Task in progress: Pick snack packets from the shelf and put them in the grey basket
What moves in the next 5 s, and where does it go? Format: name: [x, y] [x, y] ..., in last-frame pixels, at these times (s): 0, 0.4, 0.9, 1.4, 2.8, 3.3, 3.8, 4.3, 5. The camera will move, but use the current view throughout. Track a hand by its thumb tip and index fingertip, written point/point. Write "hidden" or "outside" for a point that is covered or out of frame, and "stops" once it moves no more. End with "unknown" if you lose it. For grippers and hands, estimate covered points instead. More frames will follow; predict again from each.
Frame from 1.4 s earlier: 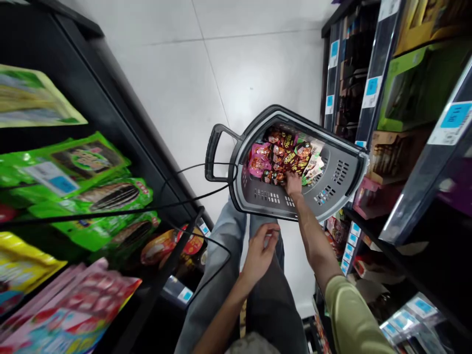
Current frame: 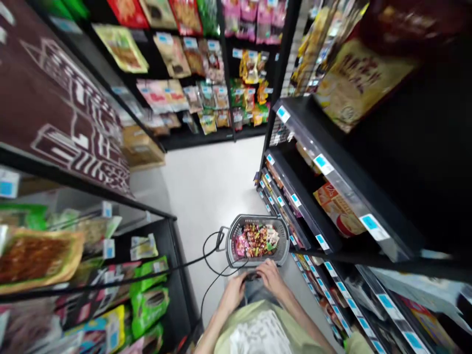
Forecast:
dark red snack packet: [251, 276] [266, 283] [277, 303] [300, 336] outside outside outside outside outside
dark red snack packet: hidden hidden [292, 351] hidden outside outside outside outside hidden
left hand: [244, 285]/[253, 275] [258, 287]/[258, 284] [269, 308]/[265, 299] [286, 352]/[284, 327] outside outside outside outside outside
right hand: [259, 273]/[253, 274] [286, 273]/[280, 271] [301, 302]/[292, 301] unknown

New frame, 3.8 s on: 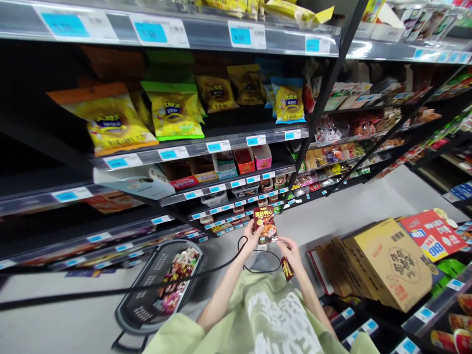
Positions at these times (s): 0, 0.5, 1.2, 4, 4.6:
dark red snack packet: [265, 224] [276, 200] [279, 189] hidden hidden
dark red snack packet: [287, 268] [295, 236] hidden [309, 208] [297, 196]
left hand: [265, 224]/[262, 220] [276, 201]/[274, 199] [278, 187]/[276, 187] [277, 180]/[275, 178] [299, 197]/[300, 193]
right hand: [277, 241]/[275, 241] [286, 213]/[284, 215] [289, 197]/[287, 199] [307, 193]/[305, 197] [298, 181]/[294, 187]

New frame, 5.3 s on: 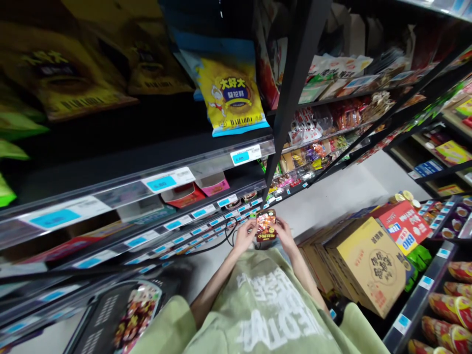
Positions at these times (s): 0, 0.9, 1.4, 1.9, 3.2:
dark red snack packet: [265, 226] [273, 227] [275, 228] [273, 229] [269, 231]
left hand: [259, 225]/[259, 225] [263, 230]/[260, 227] [266, 236]/[262, 234] [265, 235]/[262, 233] [263, 231]/[268, 230]
right hand: [271, 222]/[271, 218] [283, 221]/[283, 216] [276, 225]/[278, 220] [275, 224]/[277, 219] [265, 233]/[263, 231]

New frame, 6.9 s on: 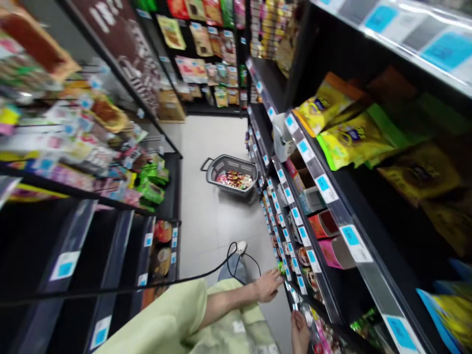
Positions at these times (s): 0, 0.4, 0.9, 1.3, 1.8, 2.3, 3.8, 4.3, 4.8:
right hand: [293, 312]/[294, 311] [267, 267]/[270, 267] [231, 223]/[237, 223] [222, 197]/[225, 195] [227, 167]/[229, 167] unknown

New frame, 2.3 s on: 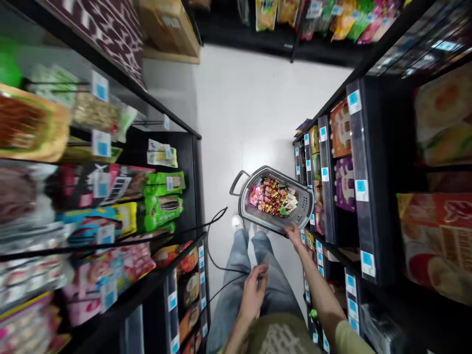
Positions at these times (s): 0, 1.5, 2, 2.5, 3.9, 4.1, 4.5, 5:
left hand: [265, 272]/[268, 268] [256, 249]/[259, 250] unknown

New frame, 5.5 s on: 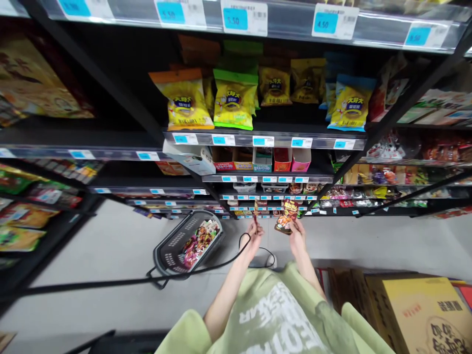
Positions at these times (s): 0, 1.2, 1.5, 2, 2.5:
dark red snack packet: [256, 216] [268, 219] [271, 218] [276, 216] [278, 223]
left hand: [257, 224]/[254, 222] [265, 226]/[263, 221] [268, 226]/[267, 221] [273, 227]/[271, 224] [269, 230]/[270, 229]
right hand: [290, 223]/[292, 218] [292, 225]/[293, 217] [285, 223]/[288, 218] [279, 222]/[283, 217] [283, 223]/[282, 220]

